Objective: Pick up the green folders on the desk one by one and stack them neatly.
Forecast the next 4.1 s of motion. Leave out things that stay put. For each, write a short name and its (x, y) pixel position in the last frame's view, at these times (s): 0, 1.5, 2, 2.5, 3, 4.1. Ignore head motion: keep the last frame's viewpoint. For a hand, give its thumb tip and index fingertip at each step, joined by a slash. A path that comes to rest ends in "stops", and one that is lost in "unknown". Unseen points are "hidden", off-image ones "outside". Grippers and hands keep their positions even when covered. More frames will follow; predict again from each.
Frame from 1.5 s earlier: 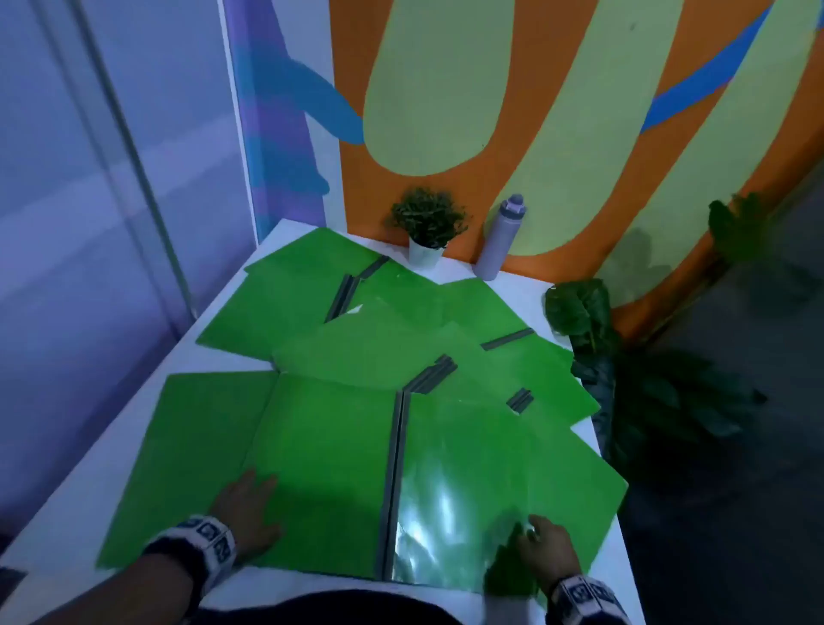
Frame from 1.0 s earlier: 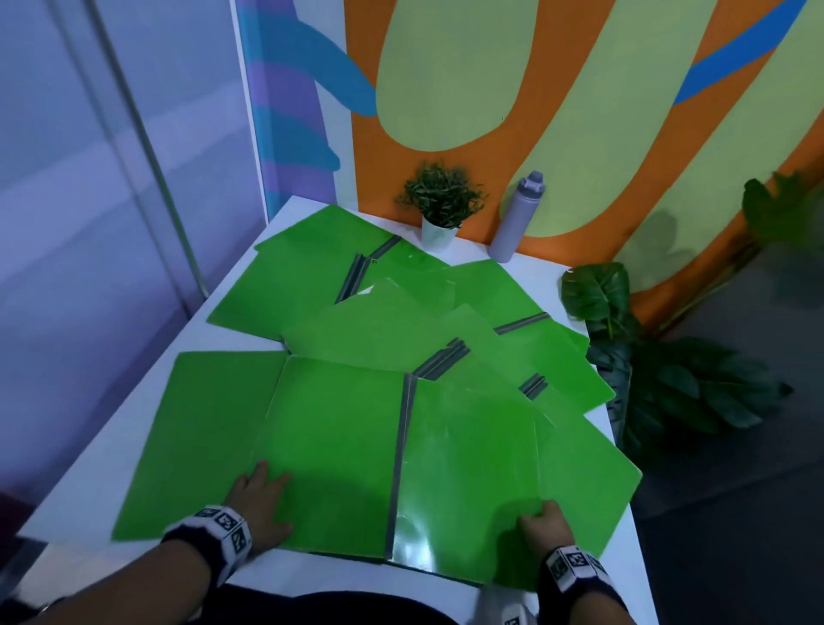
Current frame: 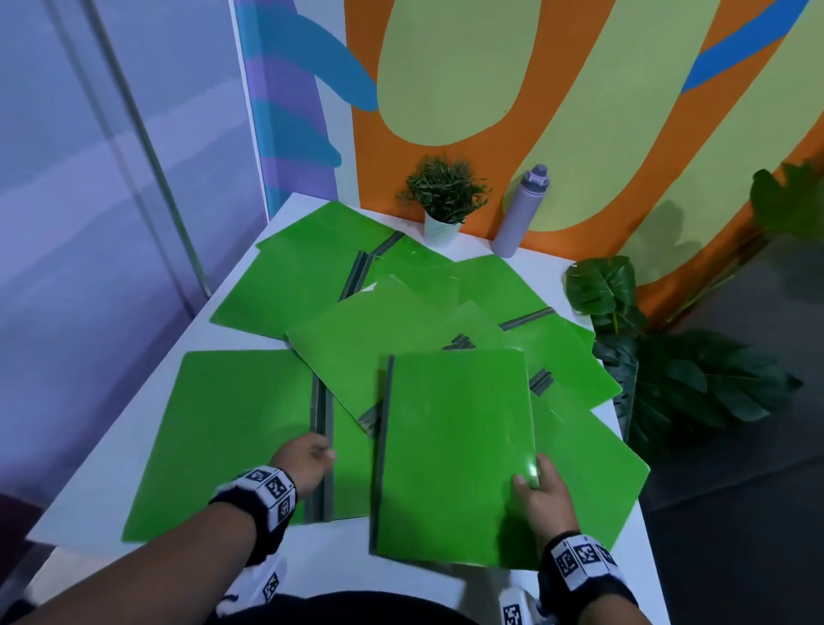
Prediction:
green folder with grey spine: (453, 456) (489, 464) (470, 420) (466, 412) (454, 387) (459, 465)
green folder with grey spine: (380, 338) (393, 360) (326, 386) (311, 386) (342, 340) (428, 556)
green folder with grey spine: (257, 432) (257, 432) (257, 432) (257, 432) (257, 432) (278, 425)
left hand: (332, 453)/(332, 455) (360, 415)/(324, 380) (278, 391)/(276, 376) (248, 359)/(250, 359) (292, 364)/(297, 357) (295, 498)/(279, 513)
right hand: (515, 481)/(532, 452) (550, 499)/(567, 475) (525, 457)/(544, 435) (517, 447)/(539, 424) (508, 429)/(524, 422) (521, 488)/(539, 455)

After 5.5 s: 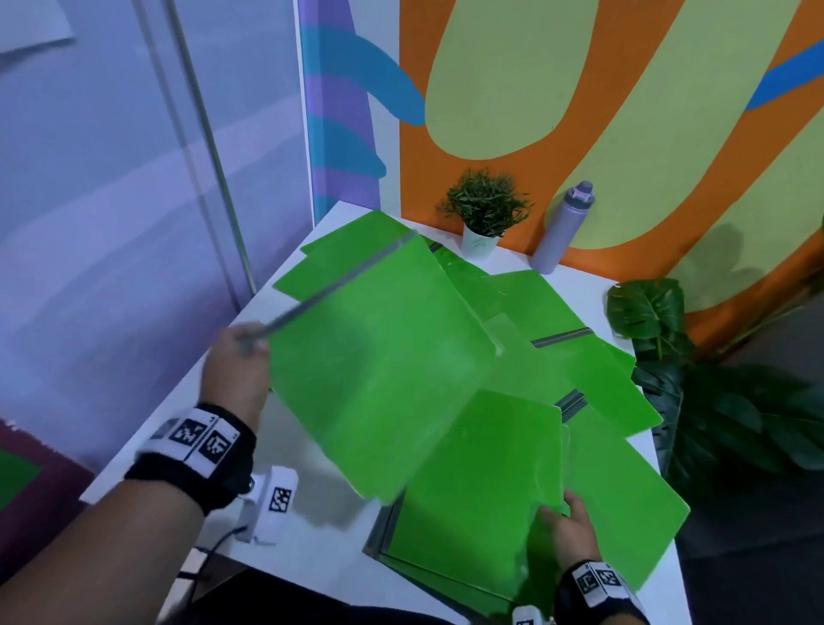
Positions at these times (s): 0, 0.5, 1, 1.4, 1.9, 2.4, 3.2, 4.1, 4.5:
green folder with grey spine: (380, 361) (447, 464) (376, 355) (335, 331) (337, 359) (360, 384) (375, 388) hidden hidden
green folder with grey spine: (605, 457) (605, 457) (605, 457) (522, 393) (524, 428) (502, 444) (514, 426) (368, 306) (359, 311)
green folder with grey spine: (561, 339) (561, 339) (561, 339) (561, 339) (561, 339) (561, 339) (561, 339) (561, 339) (530, 347)
left hand: (256, 340)/(266, 323) (348, 509)/(356, 464) (325, 375)/(315, 359) (288, 355)/(279, 348) (289, 380)/(280, 370) (312, 395)/(306, 380) (330, 390)/(317, 385) (327, 358)/(314, 353) (309, 353)/(297, 346)
right hand: (543, 514)/(560, 488) (503, 496)/(528, 464) (463, 385)/(473, 369) (464, 402)/(474, 376) (471, 451)/(476, 431) (499, 469)/(510, 435) (545, 449)/(543, 455) (464, 384)/(465, 376) (458, 372)/(466, 353)

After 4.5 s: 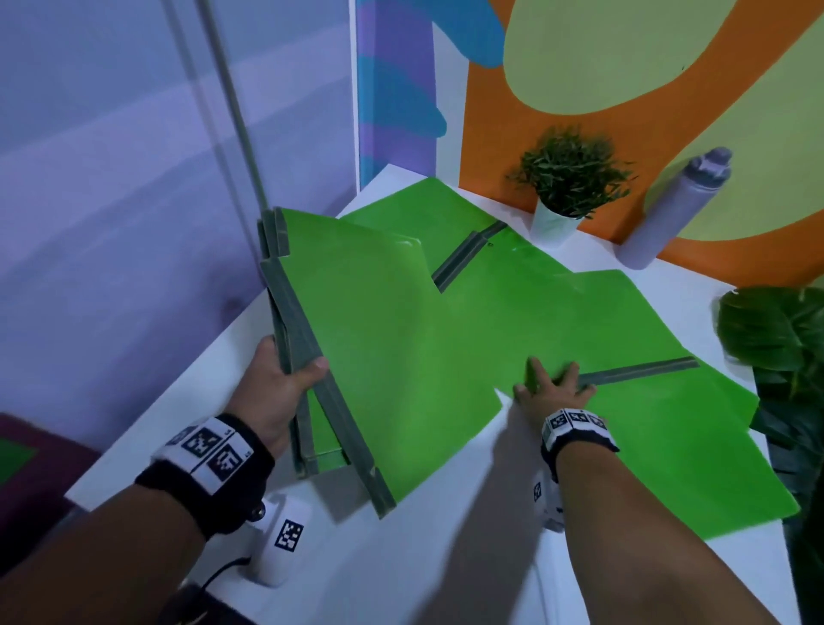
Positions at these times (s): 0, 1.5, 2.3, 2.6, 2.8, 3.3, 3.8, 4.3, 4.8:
green folder with grey spine: (380, 361) outside (536, 622) (517, 617) (508, 616) outside outside outside outside
green folder with grey spine: (463, 271) (346, 468) (361, 449) (349, 450) (361, 444) (371, 386) (341, 391) (367, 396) (421, 355)
green folder with grey spine: (624, 376) outside stops
left hand: (327, 360)/(312, 351) (355, 487)/(340, 485) (330, 502)/(343, 457) (282, 512)/(271, 498) (315, 551)/(299, 512) (271, 375)/(278, 357) (299, 442)/(287, 415) (292, 400)/(272, 361) (292, 321)/(289, 303)
right hand: (515, 388)/(527, 363) (638, 576)/(658, 563) (636, 616)/(654, 595) (616, 613)/(635, 594) (613, 614)/(630, 595) (646, 588)/(686, 588) (639, 607)/(672, 598) (638, 605)/(670, 596) (618, 587)/(643, 576)

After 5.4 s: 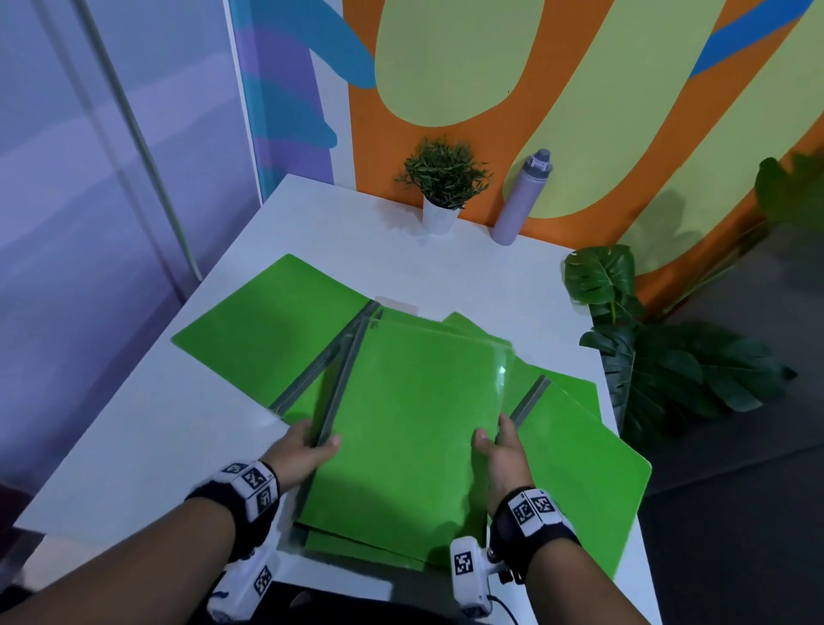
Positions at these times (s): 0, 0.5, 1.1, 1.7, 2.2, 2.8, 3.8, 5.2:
green folder with grey spine: (409, 438) (324, 426) (302, 404) hidden hidden hidden hidden hidden
green folder with grey spine: (560, 451) (519, 429) (517, 386) (352, 392) (402, 413) (460, 442) (459, 455) hidden
green folder with grey spine: (296, 335) (296, 335) (296, 335) (296, 335) (296, 335) (325, 364) (360, 334) (344, 400)
green folder with grey spine: (577, 393) (577, 393) (577, 393) (577, 393) (577, 393) (577, 393) (577, 393) (492, 411)
left hand: (343, 440)/(322, 428) (257, 429)/(242, 424) (252, 414)/(229, 414) (321, 396)/(289, 421) (346, 427)/(343, 394) (282, 444)/(294, 417) (258, 366)/(256, 342) (295, 449)/(258, 450)
right hand: (476, 435)/(498, 412) (451, 507)/(476, 449) (523, 441)/(519, 395) (375, 502)/(347, 486) (475, 436)/(490, 426) (530, 468)/(540, 458) (516, 476)/(525, 464) (481, 503)/(495, 502)

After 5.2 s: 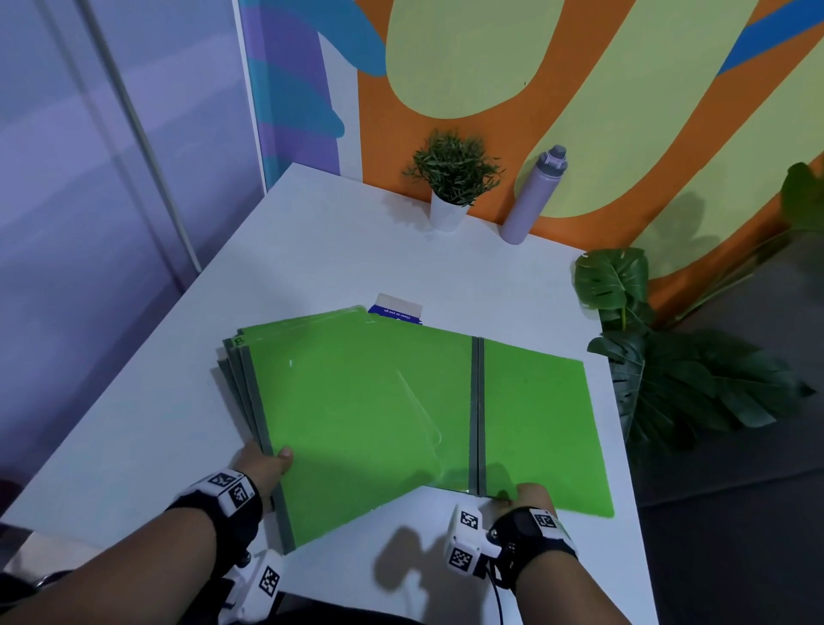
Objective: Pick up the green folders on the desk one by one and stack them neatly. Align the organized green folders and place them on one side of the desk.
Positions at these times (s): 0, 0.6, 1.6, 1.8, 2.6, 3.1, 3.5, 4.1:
green folder with grey spine: (341, 412) (328, 401) hidden hidden hidden hidden hidden hidden
green folder with grey spine: (496, 419) (482, 262) (418, 398) (399, 417) (397, 457) (397, 426) (409, 400) (387, 321)
left hand: (291, 452)/(253, 449) (291, 431)/(281, 445) (323, 390)/(332, 349) (330, 381)/(324, 338) (315, 305)/(316, 298) (328, 395)/(320, 349) (325, 395)/(311, 360) (335, 364)/(336, 360)
right hand: (481, 515)/(496, 514) (512, 361)/(532, 348) (477, 394)/(502, 356) (463, 414)/(488, 369) (522, 372)/(530, 341) (486, 410)/(488, 406) (491, 396)/(489, 398) (507, 365)/(473, 351)

